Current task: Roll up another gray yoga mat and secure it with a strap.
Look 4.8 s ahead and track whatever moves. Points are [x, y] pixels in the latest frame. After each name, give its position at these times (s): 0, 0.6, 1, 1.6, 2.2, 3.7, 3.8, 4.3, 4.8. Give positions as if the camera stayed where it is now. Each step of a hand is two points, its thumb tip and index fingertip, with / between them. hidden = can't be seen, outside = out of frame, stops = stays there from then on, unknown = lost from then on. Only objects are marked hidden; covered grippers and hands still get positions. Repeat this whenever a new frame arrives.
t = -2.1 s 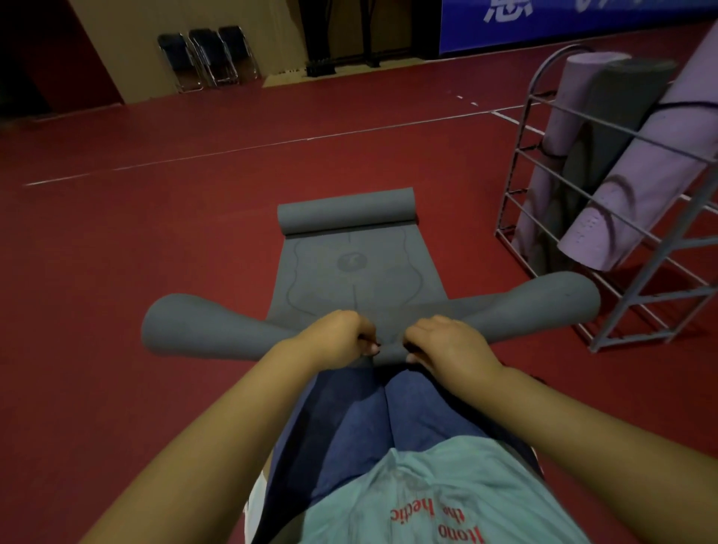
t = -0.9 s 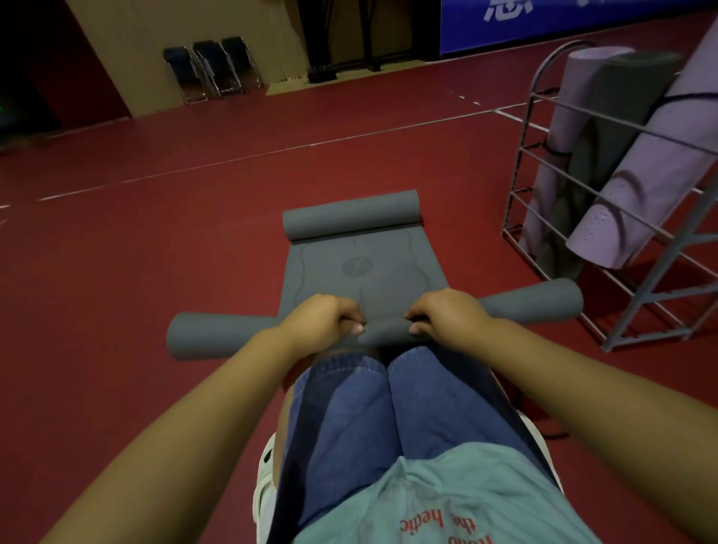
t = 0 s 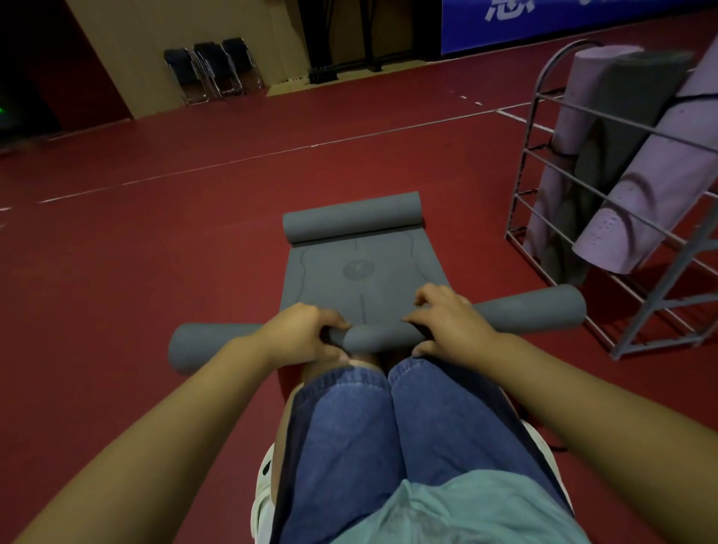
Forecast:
gray yoga mat: [377, 312] [378, 308] [385, 361] [383, 357] [377, 354] [378, 337] [377, 335] [379, 328] [375, 321]
left hand: [347, 353]/[349, 320] [326, 348]/[348, 320] [344, 454]/[360, 408] [341, 422]/[353, 407] [349, 394]/[364, 373] [367, 389]/[358, 360] [365, 377]/[360, 344] [361, 362]/[359, 341] [357, 366]/[356, 322]
right hand: [406, 350]/[401, 314] [421, 337]/[419, 307] [440, 443]/[432, 409] [422, 411]/[403, 371] [411, 403]/[400, 374] [401, 369]/[396, 347] [400, 364]/[395, 343] [411, 368]/[402, 325] [407, 345]/[398, 321]

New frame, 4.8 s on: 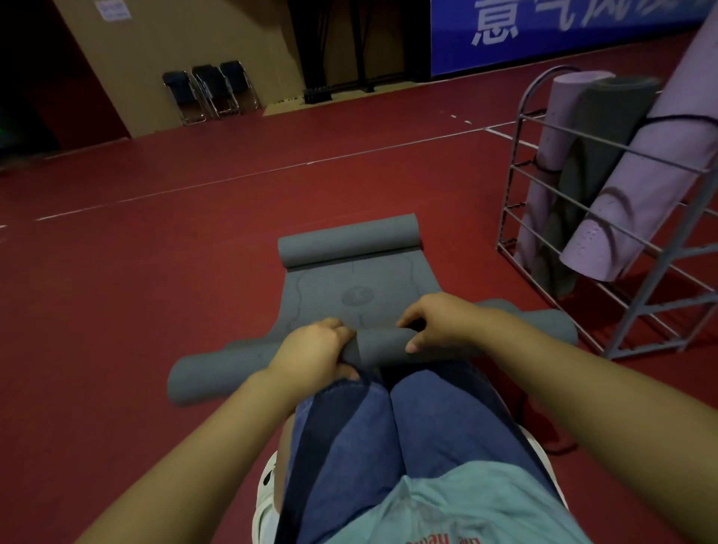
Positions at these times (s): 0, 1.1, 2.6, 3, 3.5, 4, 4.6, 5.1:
gray yoga mat: [375, 325] [373, 307] [382, 364] [381, 354] [385, 350] [383, 344] [379, 335] [379, 327]
left hand: [358, 368]/[356, 328] [350, 339]/[351, 312] [362, 401]/[367, 377] [360, 377]/[367, 357] [376, 379]/[372, 355] [369, 365]/[367, 347] [367, 358]/[364, 333] [363, 346]/[364, 324]
right hand: [405, 348]/[396, 326] [405, 326]/[397, 294] [411, 404]/[391, 357] [410, 379]/[396, 352] [406, 360]/[398, 341] [404, 367]/[396, 333] [398, 338]/[392, 324] [404, 359]/[396, 315]

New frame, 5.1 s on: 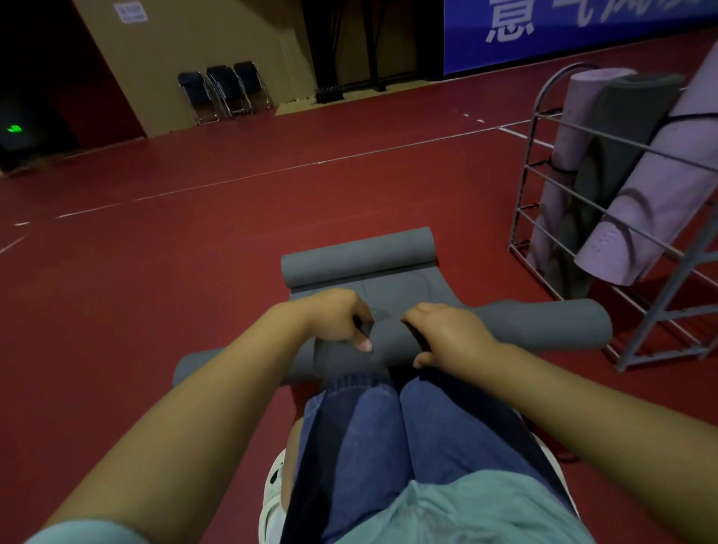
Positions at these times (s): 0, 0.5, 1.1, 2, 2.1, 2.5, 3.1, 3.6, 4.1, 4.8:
gray yoga mat: [386, 330] [384, 325] [381, 320] [397, 385] [394, 384] [390, 379] [391, 366] [390, 361] [388, 350] [384, 339]
left hand: [370, 349]/[371, 327] [361, 360]/[365, 311] [360, 354]/[359, 314] [366, 456]/[369, 405] [363, 443]/[372, 404] [362, 421]/[377, 398] [370, 409]/[374, 366] [368, 380]/[372, 356] [367, 379]/[371, 339] [361, 351]/[362, 324]
right hand: [411, 363]/[404, 318] [406, 346]/[399, 310] [402, 348]/[400, 309] [437, 444]/[429, 403] [435, 435]/[427, 397] [422, 411]/[400, 356] [420, 378]/[404, 353] [414, 387]/[396, 338] [415, 362]/[400, 331] [406, 362]/[398, 316]

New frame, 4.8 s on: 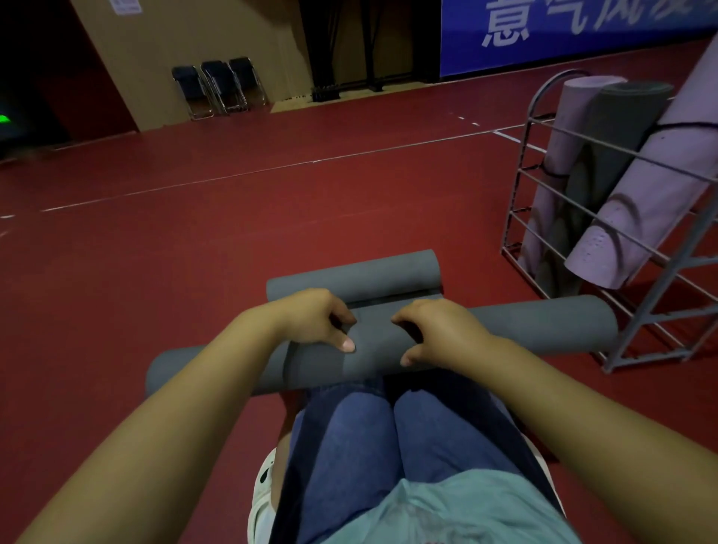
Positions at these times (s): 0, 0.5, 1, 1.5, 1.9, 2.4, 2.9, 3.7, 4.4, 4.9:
gray yoga mat: [377, 337] [374, 331] [370, 326] [389, 297] [391, 396] [386, 380] [389, 371] [383, 352] [380, 333] [378, 326]
left hand: [354, 348]/[355, 322] [350, 368]/[346, 315] [345, 365]/[343, 311] [345, 319]/[354, 269] [353, 460]/[354, 397] [346, 409]/[356, 385] [351, 386]/[361, 343] [361, 351]/[368, 327] [349, 354]/[360, 308] [345, 333]/[358, 297]
right hand: [398, 360]/[391, 315] [393, 338]/[387, 305] [396, 353]/[388, 311] [422, 310]/[405, 268] [431, 447]/[414, 392] [416, 394]/[395, 339] [415, 374]/[397, 343] [406, 372]/[405, 333] [400, 334]/[399, 309] [403, 340]/[394, 299]

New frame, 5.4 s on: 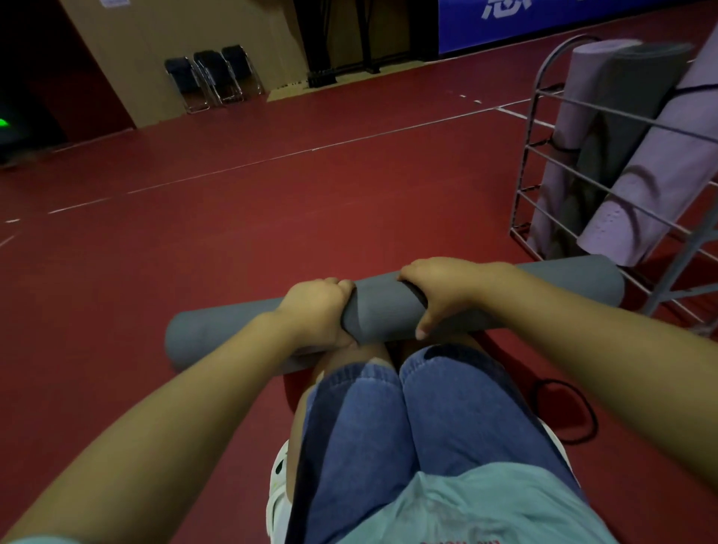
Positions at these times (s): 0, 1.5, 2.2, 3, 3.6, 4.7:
gray yoga mat: [386, 310] [395, 356] [396, 338] [394, 320] [386, 308] [403, 370]
left hand: [356, 341]/[353, 287] [358, 371]/[369, 353] [374, 344]/[378, 310] [359, 324]/[362, 295] [360, 337]/[353, 282] [368, 407]/[367, 347]
right hand: [415, 336]/[400, 288] [416, 373]/[390, 316] [412, 330]/[397, 302] [413, 311]/[400, 284] [410, 333]/[396, 278] [436, 393]/[412, 340]

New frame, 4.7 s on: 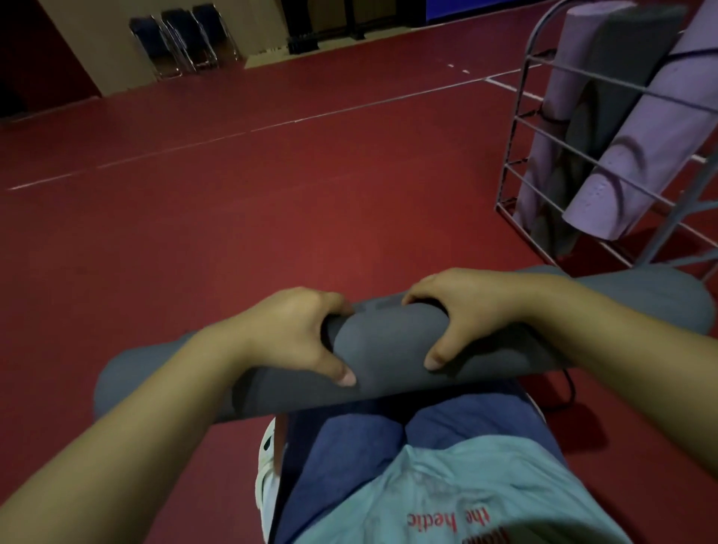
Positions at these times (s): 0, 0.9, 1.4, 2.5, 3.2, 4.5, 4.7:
gray yoga mat: [390, 345] [384, 324] [372, 310] [374, 283] [390, 302] [385, 304] [384, 298]
left hand: [355, 384]/[353, 323] [348, 332]/[359, 282] [348, 306]/[354, 278] [349, 325]/[345, 252] [357, 351]/[345, 273] [342, 323]/[348, 276] [340, 302]/[349, 263]
right hand: [424, 368]/[400, 315] [399, 312]/[379, 284] [391, 313]/[395, 291] [396, 317]/[383, 262] [429, 341]/[402, 272] [397, 278]/[378, 262] [394, 270]/[380, 255]

